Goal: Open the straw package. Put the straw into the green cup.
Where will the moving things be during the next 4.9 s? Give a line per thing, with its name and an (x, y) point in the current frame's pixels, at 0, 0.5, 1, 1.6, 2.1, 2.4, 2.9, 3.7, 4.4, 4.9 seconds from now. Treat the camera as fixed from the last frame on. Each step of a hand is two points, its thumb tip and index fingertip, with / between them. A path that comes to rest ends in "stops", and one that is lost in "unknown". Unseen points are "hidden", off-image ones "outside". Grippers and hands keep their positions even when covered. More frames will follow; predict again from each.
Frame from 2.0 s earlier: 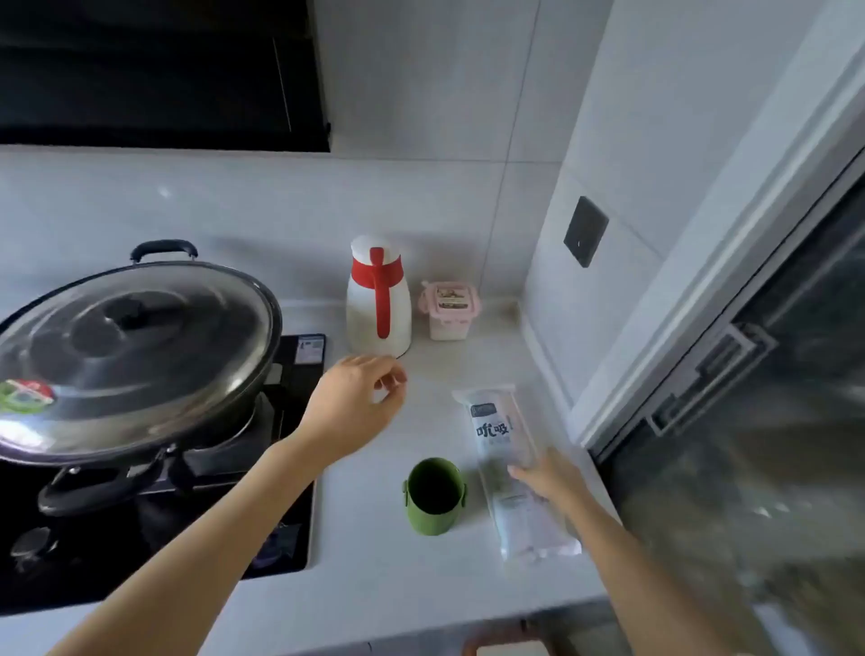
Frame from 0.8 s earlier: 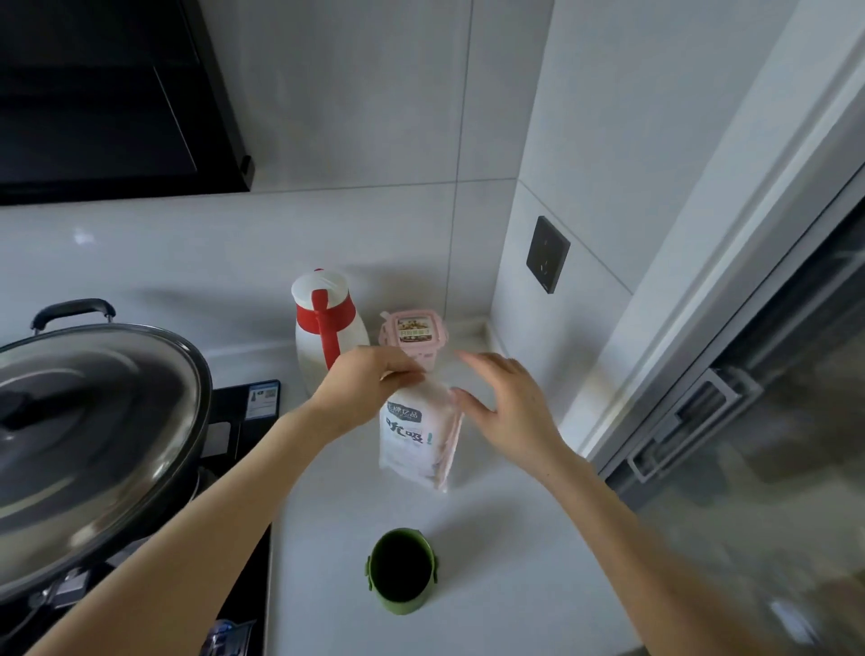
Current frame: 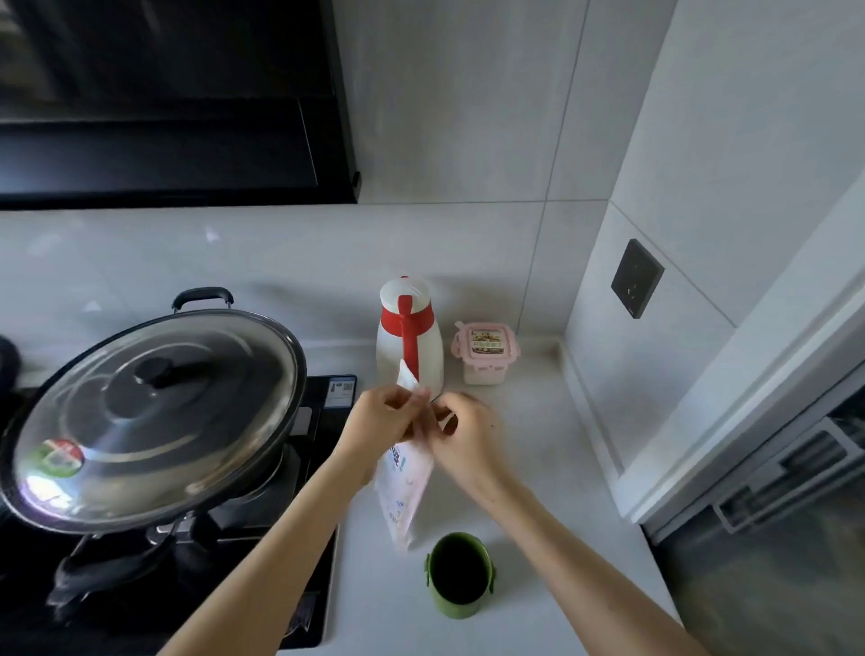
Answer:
white plastic straw package: (404, 467) (394, 478) (394, 484) (403, 473) (413, 460) (425, 465) (427, 423) (359, 294) (285, 433) (266, 470)
bunch of green, orange, red and purple straws: hidden hidden hidden hidden hidden hidden hidden (506, 412) (455, 393) (437, 395)
left hand: (427, 389)/(422, 410) (397, 426)/(395, 436) (389, 438)/(393, 456) (378, 446)/(359, 455) (446, 497)/(396, 377) (456, 482)/(423, 403) (484, 439)/(479, 368) (451, 389)/(505, 344) (373, 441)/(398, 361) (354, 472)/(367, 384)
right hand: (418, 408)/(433, 430) (395, 440)/(394, 439) (396, 447)/(408, 460) (443, 421)/(458, 431) (440, 422)/(439, 429) (464, 420)/(465, 426) (551, 376)/(530, 382) (497, 380)/(476, 361) (463, 357)/(442, 364) (449, 350)/(421, 361)

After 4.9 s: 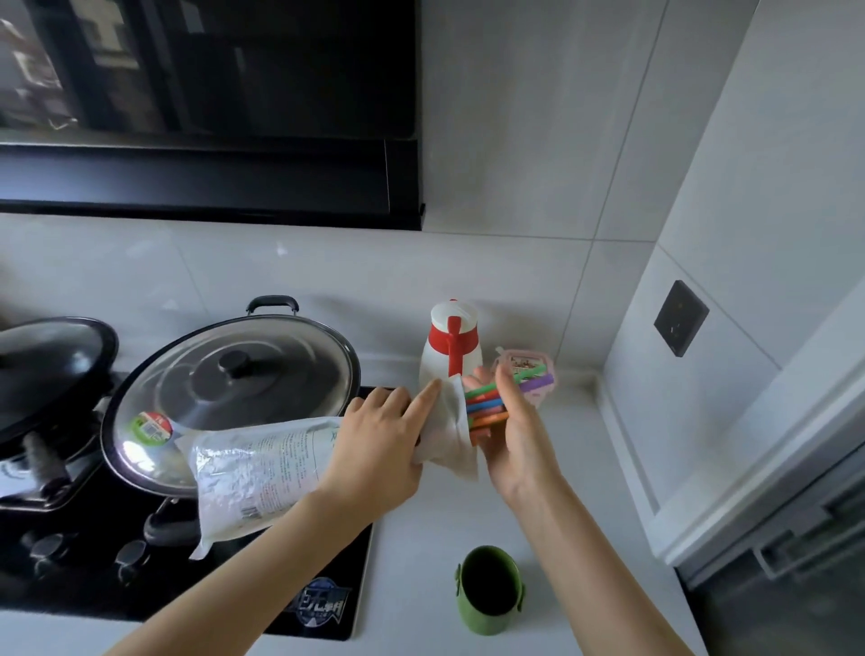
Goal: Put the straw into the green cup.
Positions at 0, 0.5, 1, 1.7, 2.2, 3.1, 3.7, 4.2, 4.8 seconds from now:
white plastic straw package: (322, 460) (276, 496) (242, 503) (274, 494) (295, 472) (308, 478) (285, 475) (235, 469) (270, 477)
bunch of green, orange, red and purple straws: (495, 398) (540, 410) (628, 459) (511, 537) (510, 538) (510, 538) (510, 538) (510, 538) hidden
bunch of orange, yellow, pink and green straws: hidden hidden hidden hidden hidden (520, 427) (609, 402) (662, 419) (500, 540)
left hand: (407, 466)/(425, 388) (373, 502)/(390, 417) (341, 505)/(364, 426) (367, 506)/(394, 427) (386, 496)/(410, 416) (392, 494)/(413, 413) (365, 483)/(393, 413) (326, 449)/(349, 388) (365, 457)/(392, 395)
right hand: (504, 363)/(477, 371) (623, 345)/(607, 383) (700, 352)/(697, 417) (520, 455)/(532, 446) (572, 446)/(567, 442) (598, 390)/(570, 385) (768, 333)/(723, 375) (834, 345)/(789, 396) (502, 467)/(512, 494)

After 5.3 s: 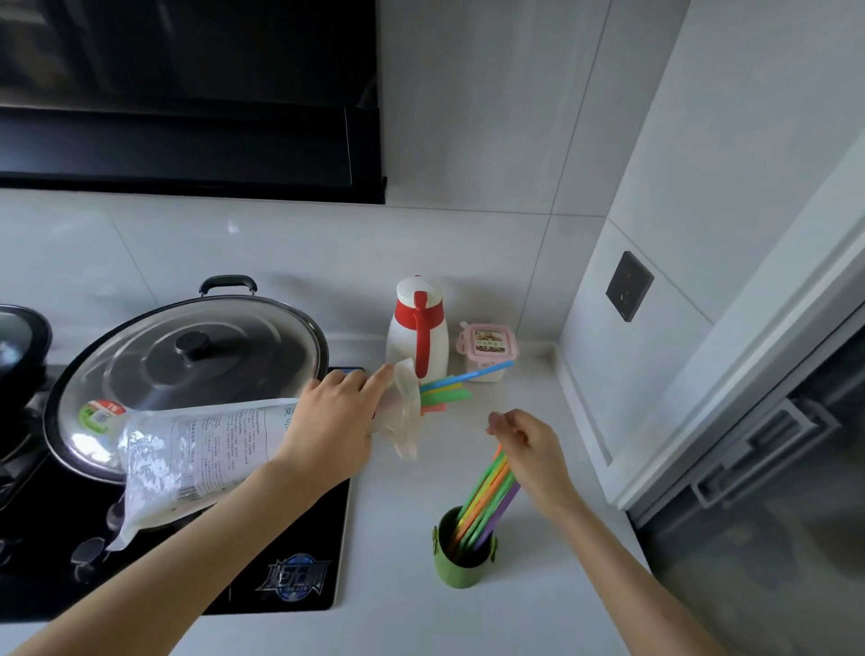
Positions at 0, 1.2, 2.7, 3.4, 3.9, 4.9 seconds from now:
white plastic straw package: (262, 444) (249, 458) (299, 467) (288, 426) (296, 362) (314, 430)
bunch of blue, green and yellow straws: (453, 387) (590, 375) (494, 498) stops
left hand: (352, 439)/(380, 375) (339, 465)/(366, 385) (409, 449)/(417, 372) (426, 437)/(463, 369) (422, 447)/(481, 365) (425, 456)/(454, 385)
right hand: (493, 414)/(488, 435) (671, 322)/(657, 348) (465, 403)/(440, 396) (477, 400)/(432, 401) (461, 398)/(440, 387) (478, 394)/(455, 389)

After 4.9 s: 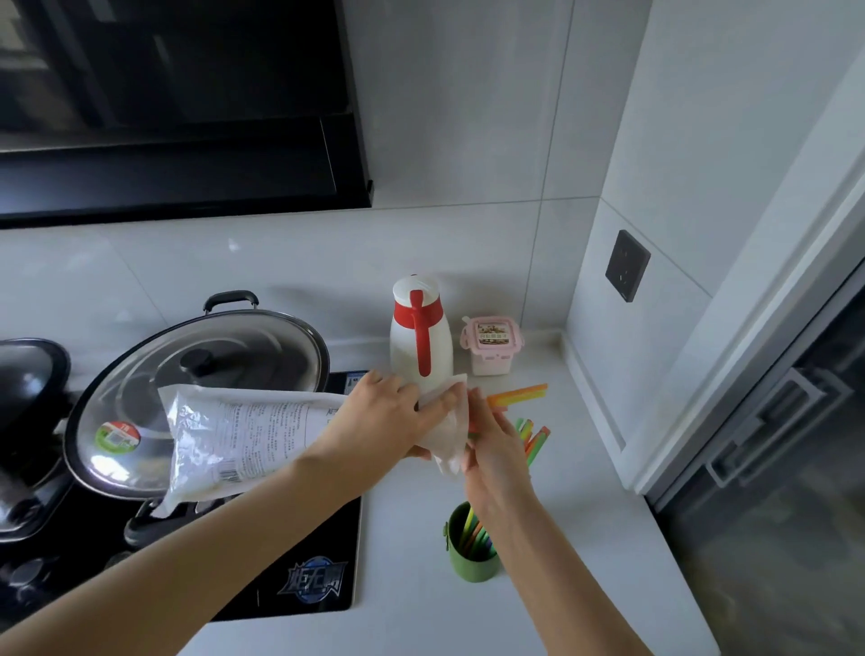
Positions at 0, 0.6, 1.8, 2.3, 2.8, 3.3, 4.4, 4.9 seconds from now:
white plastic straw package: (308, 436) (299, 473) (283, 450) (269, 478) (286, 495) (290, 495) (285, 497) (287, 490)
bunch of yellow, orange and pink straws: (503, 400) (534, 376) (611, 275) (544, 397) (517, 421) (505, 426) (479, 451) (469, 496)
left hand: (421, 453)/(444, 381) (413, 471)/(420, 389) (386, 417)/(386, 346) (379, 440)/(377, 369) (385, 454)/(380, 381) (386, 453)/(377, 383) (382, 456)/(373, 385) (399, 444)/(389, 370)
right hand: (469, 388)/(447, 384) (574, 319)/(551, 340) (680, 190)/(665, 222) (554, 310)/(561, 351) (501, 356)/(513, 389) (490, 354)/(503, 388) (452, 425)/(465, 450) (479, 386)/(470, 408)

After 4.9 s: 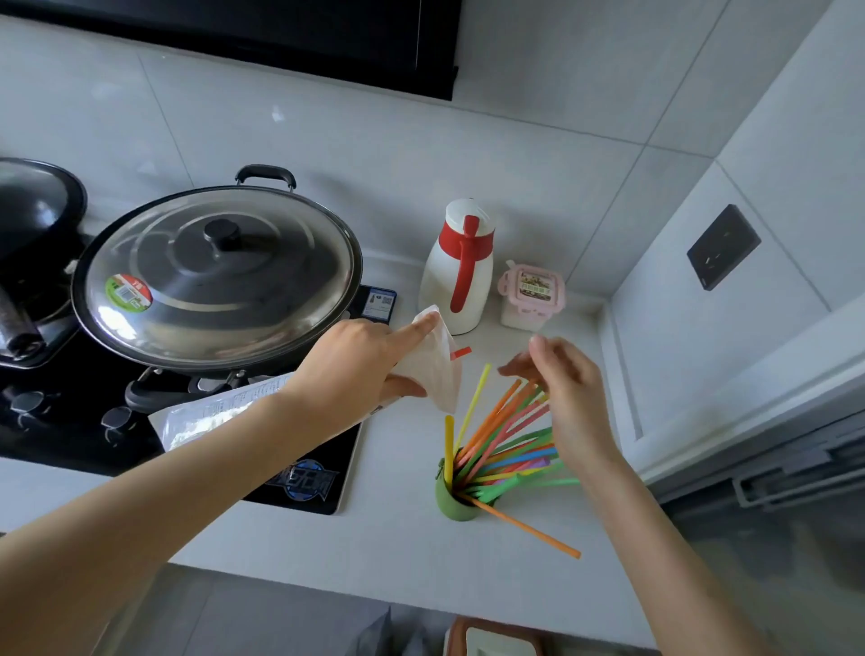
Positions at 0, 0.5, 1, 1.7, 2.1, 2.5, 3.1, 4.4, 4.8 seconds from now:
white plastic straw package: (303, 398) (318, 342) (334, 191) (307, 233) (321, 309) (314, 383) (230, 406) (256, 400) (274, 373)
bunch of pink, purple and green straws: hidden hidden hidden (542, 314) (541, 310) (580, 312) (718, 309) (501, 448) (501, 462)
bunch of orange, red and blue straws: hidden hidden hidden hidden hidden hidden (447, 347) (461, 327) (491, 313)
left hand: (431, 380)/(439, 297) (446, 374)/(502, 269) (446, 292)/(537, 291) (454, 273)/(531, 263) (429, 327)/(504, 275) (437, 372)/(472, 291) (338, 399)/(380, 317) (364, 383)/(401, 310) (390, 363)/(428, 293)
right hand: (532, 341)/(515, 362) (554, 296)/(518, 298) (504, 316)/(466, 304) (548, 306)/(518, 297) (544, 282)/(511, 275) (636, 278)/(592, 276) outside/(817, 277) (508, 364)/(500, 392) (544, 341)/(523, 334)

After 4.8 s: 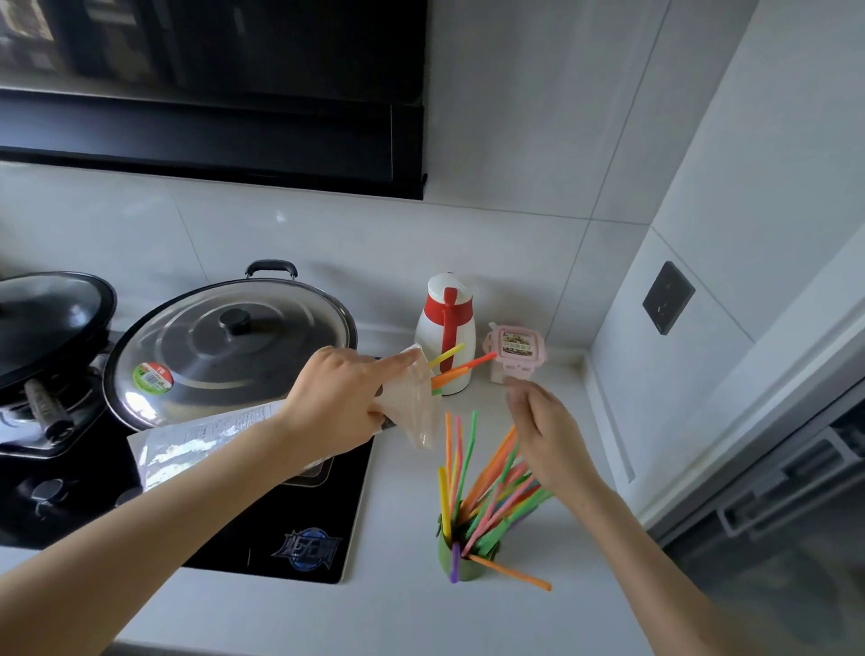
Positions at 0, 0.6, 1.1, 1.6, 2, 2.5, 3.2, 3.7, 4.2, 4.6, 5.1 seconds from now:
white plastic straw package: (281, 433) (310, 344) (343, 293) (312, 387) (260, 416) (252, 438) (269, 434) (333, 403) (363, 377) (359, 360) (373, 243)
bunch of orange, red and blue straws: (457, 367) (500, 359) (531, 381) (564, 371) (648, 371) (546, 438) (495, 472) (491, 491) stops
left hand: (380, 418)/(409, 355) (446, 357)/(499, 316) (459, 352)/(533, 330) (411, 382)/(440, 326) (360, 374)/(388, 311) (355, 410)/(379, 348) (369, 421)/(388, 352) (403, 415)/(427, 338) (417, 428)/(425, 291) (406, 368)/(410, 294) (387, 340)/(472, 325)
right hand: (511, 388)/(495, 384) (507, 337)/(491, 339) (511, 346)/(492, 337) (632, 334)/(623, 363) (758, 304)/(742, 354) (562, 349)/(572, 402) (511, 373)/(512, 408) (476, 381)/(475, 370) (483, 369)/(467, 352) (484, 354)/(466, 344) (479, 346)/(448, 328)

